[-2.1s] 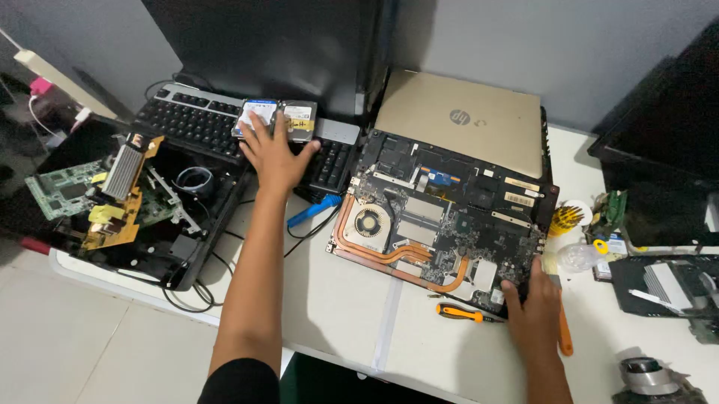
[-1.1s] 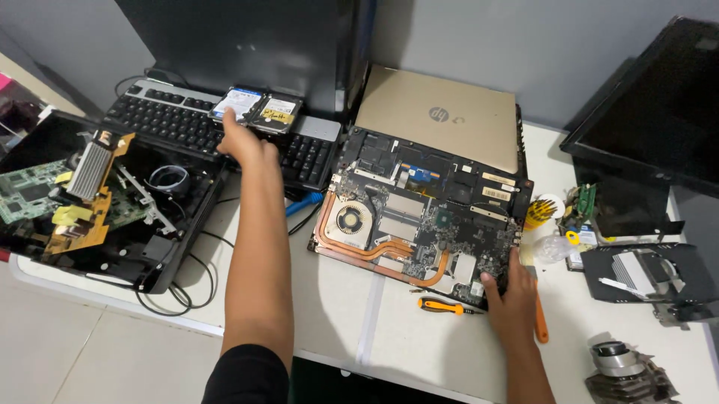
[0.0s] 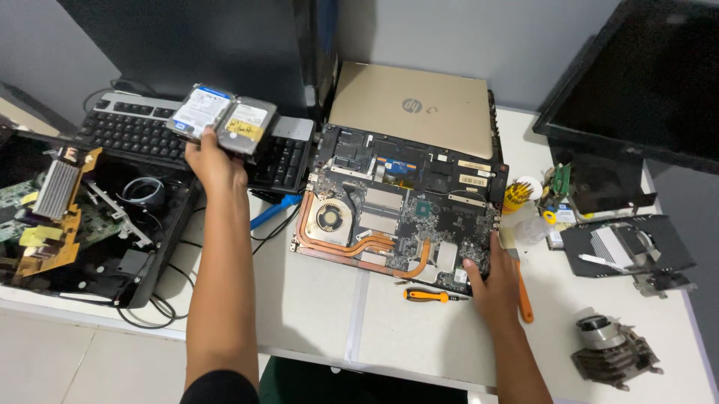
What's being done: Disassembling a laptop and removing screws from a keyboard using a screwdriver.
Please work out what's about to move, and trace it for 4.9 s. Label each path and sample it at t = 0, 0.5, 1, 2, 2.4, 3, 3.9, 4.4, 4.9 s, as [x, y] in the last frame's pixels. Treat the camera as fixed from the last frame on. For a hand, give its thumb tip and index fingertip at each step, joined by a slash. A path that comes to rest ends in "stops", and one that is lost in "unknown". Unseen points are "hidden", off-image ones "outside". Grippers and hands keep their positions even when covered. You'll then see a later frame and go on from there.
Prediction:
pair of hard drives: [222, 119] [370, 171] [399, 180] stops
black and silver HP keyboard: [189, 139] [189, 139] [189, 139] [189, 139] [189, 139] [176, 126] [74, 97] outside [343, 149]
left hand: [209, 123]/[197, 125] [352, 165]/[346, 148] [384, 169]/[376, 151] [369, 186]/[354, 155] [259, 182]/[253, 188] [245, 127]/[218, 143] [221, 204]/[160, 191] [144, 289]/[73, 272] [332, 271]/[324, 233]
right hand: [465, 262]/[494, 233] [472, 263]/[498, 234] [470, 266]/[497, 238] [400, 209]/[402, 190] [390, 221]/[400, 193] [392, 222]/[400, 195] [392, 221]/[399, 193] [394, 228]/[401, 197] [416, 213]/[424, 191]

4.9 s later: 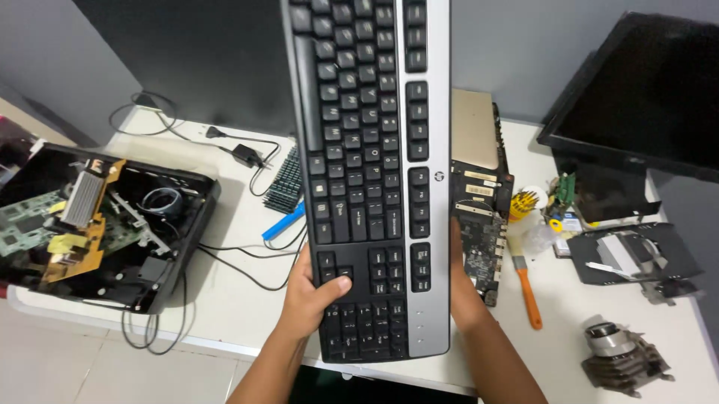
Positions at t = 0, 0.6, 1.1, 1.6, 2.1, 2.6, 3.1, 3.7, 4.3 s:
black and silver HP keyboard: [368, 163] [298, 174] [311, 138] [309, 151] [310, 159] [321, 166] [323, 172] [286, 156] [211, 71]
left hand: [347, 279]/[339, 243] [282, 293]/[270, 256] [261, 248]/[258, 204] [278, 218]/[283, 171] [322, 249]/[334, 204] [333, 255]/[339, 211] [341, 250]/[331, 204] [290, 211]/[285, 194] [176, 199]/[184, 177]
right hand: [425, 223]/[433, 201] [410, 233]/[416, 202] [410, 238]/[412, 207] [410, 238]/[413, 210] [413, 243]/[415, 210] [412, 248]/[416, 217] [424, 242]/[433, 211] [421, 211]/[422, 189] [300, 282]/[285, 222]

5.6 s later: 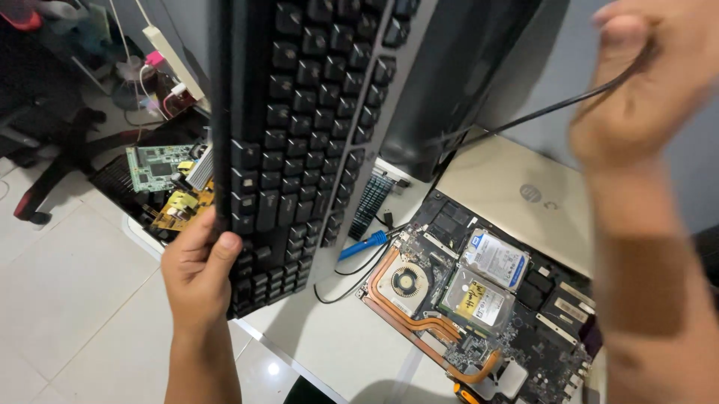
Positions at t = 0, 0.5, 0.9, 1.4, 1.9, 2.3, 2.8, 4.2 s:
pair of hard drives: [485, 279] [485, 279] [485, 279] [485, 279] [485, 279] [485, 279] [485, 279] [466, 326]
black and silver HP keyboard: [309, 129] [291, 131] [588, 111] [597, 186] [614, 176] [597, 163] [620, 166] [615, 147]
left hand: [231, 235]/[227, 198] [241, 200]/[240, 166] [446, 162]/[452, 137] [566, 175]/[556, 172] [599, 156]/[612, 139] [436, 188]/[445, 168] [362, 255]/[364, 236] [426, 351]/[464, 332]

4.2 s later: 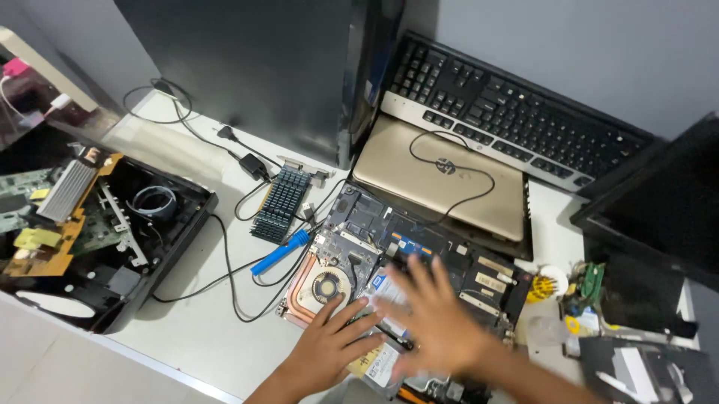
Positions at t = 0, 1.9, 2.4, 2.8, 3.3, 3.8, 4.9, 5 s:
pair of hard drives: [384, 328] [394, 316] stops
right hand: [394, 369]/[370, 292] [362, 362]/[349, 302] [359, 357]/[358, 303] [358, 357]/[357, 303] [368, 356]/[357, 302] [367, 362]/[362, 304] [468, 371]/[491, 348] [468, 371]/[495, 346]

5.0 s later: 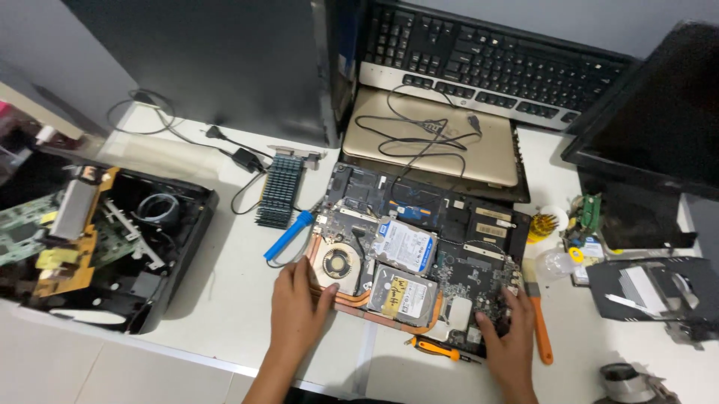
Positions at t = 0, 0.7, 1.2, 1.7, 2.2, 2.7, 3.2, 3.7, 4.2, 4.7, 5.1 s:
pair of hard drives: [403, 272] [388, 302] [226, 227] [162, 156] [190, 127] stops
black and silver HP keyboard: [488, 67] [488, 67] [488, 67] [488, 67] [488, 67] [488, 67] [488, 67] [488, 67] [488, 67] [487, 63] [479, 84]
opened laptop with exposed motherboard: [416, 258] [409, 288] [260, 224] [197, 181] [191, 161] [189, 166] [191, 166] [178, 163] stops
left hand: [333, 286]/[304, 257] [316, 303]/[291, 276] [139, 243]/[123, 239] [77, 163]/[56, 167] [263, 245]/[260, 193] [242, 210]/[259, 193] [238, 216]/[254, 192] [400, 302]/[420, 247] [369, 237]/[352, 210] [371, 224]/[349, 199] [370, 224]/[350, 199]
right hand: [481, 314]/[504, 288] [497, 299]/[505, 278] [372, 236]/[378, 204] [280, 192]/[291, 171] [288, 182]/[299, 177] [316, 174]/[312, 170] [622, 137]/[605, 134] [420, 338]/[399, 349] [451, 212]/[444, 178] [466, 60]/[487, 4] [465, 88]/[480, 63]

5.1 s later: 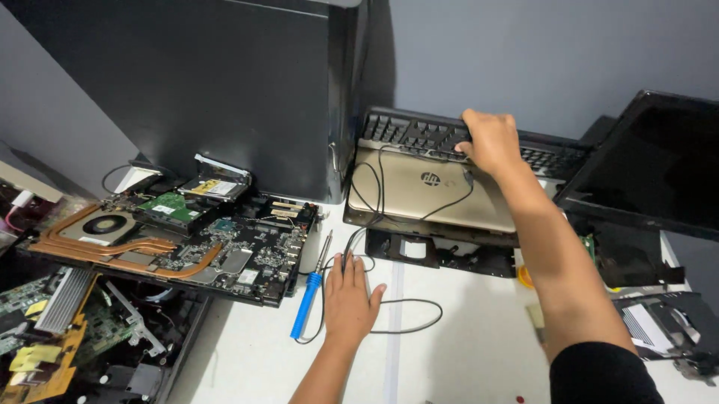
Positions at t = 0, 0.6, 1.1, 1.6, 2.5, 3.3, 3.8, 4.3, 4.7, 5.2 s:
black and silver HP keyboard: [470, 144] [460, 169] [515, 102] [653, 272] [456, 340] [562, 317] [476, 315] [419, 351] [397, 363] [405, 313]
left hand: [382, 284]/[358, 259] [382, 286]/[359, 261] [381, 283]/[361, 259] [378, 289]/[350, 253] [358, 396]/[369, 340] [365, 350]/[333, 303] [395, 377]/[368, 309] [350, 351]/[327, 302] [303, 386]/[295, 354] [301, 336]/[289, 304]
right hand: [458, 148]/[469, 126] [460, 181]/[444, 161] [511, 143]/[530, 135] outside [465, 355]/[475, 369] [598, 326]/[602, 295] [530, 321]/[541, 287] [415, 249]/[400, 233] [387, 296]/[372, 274] [499, 306]/[499, 261]

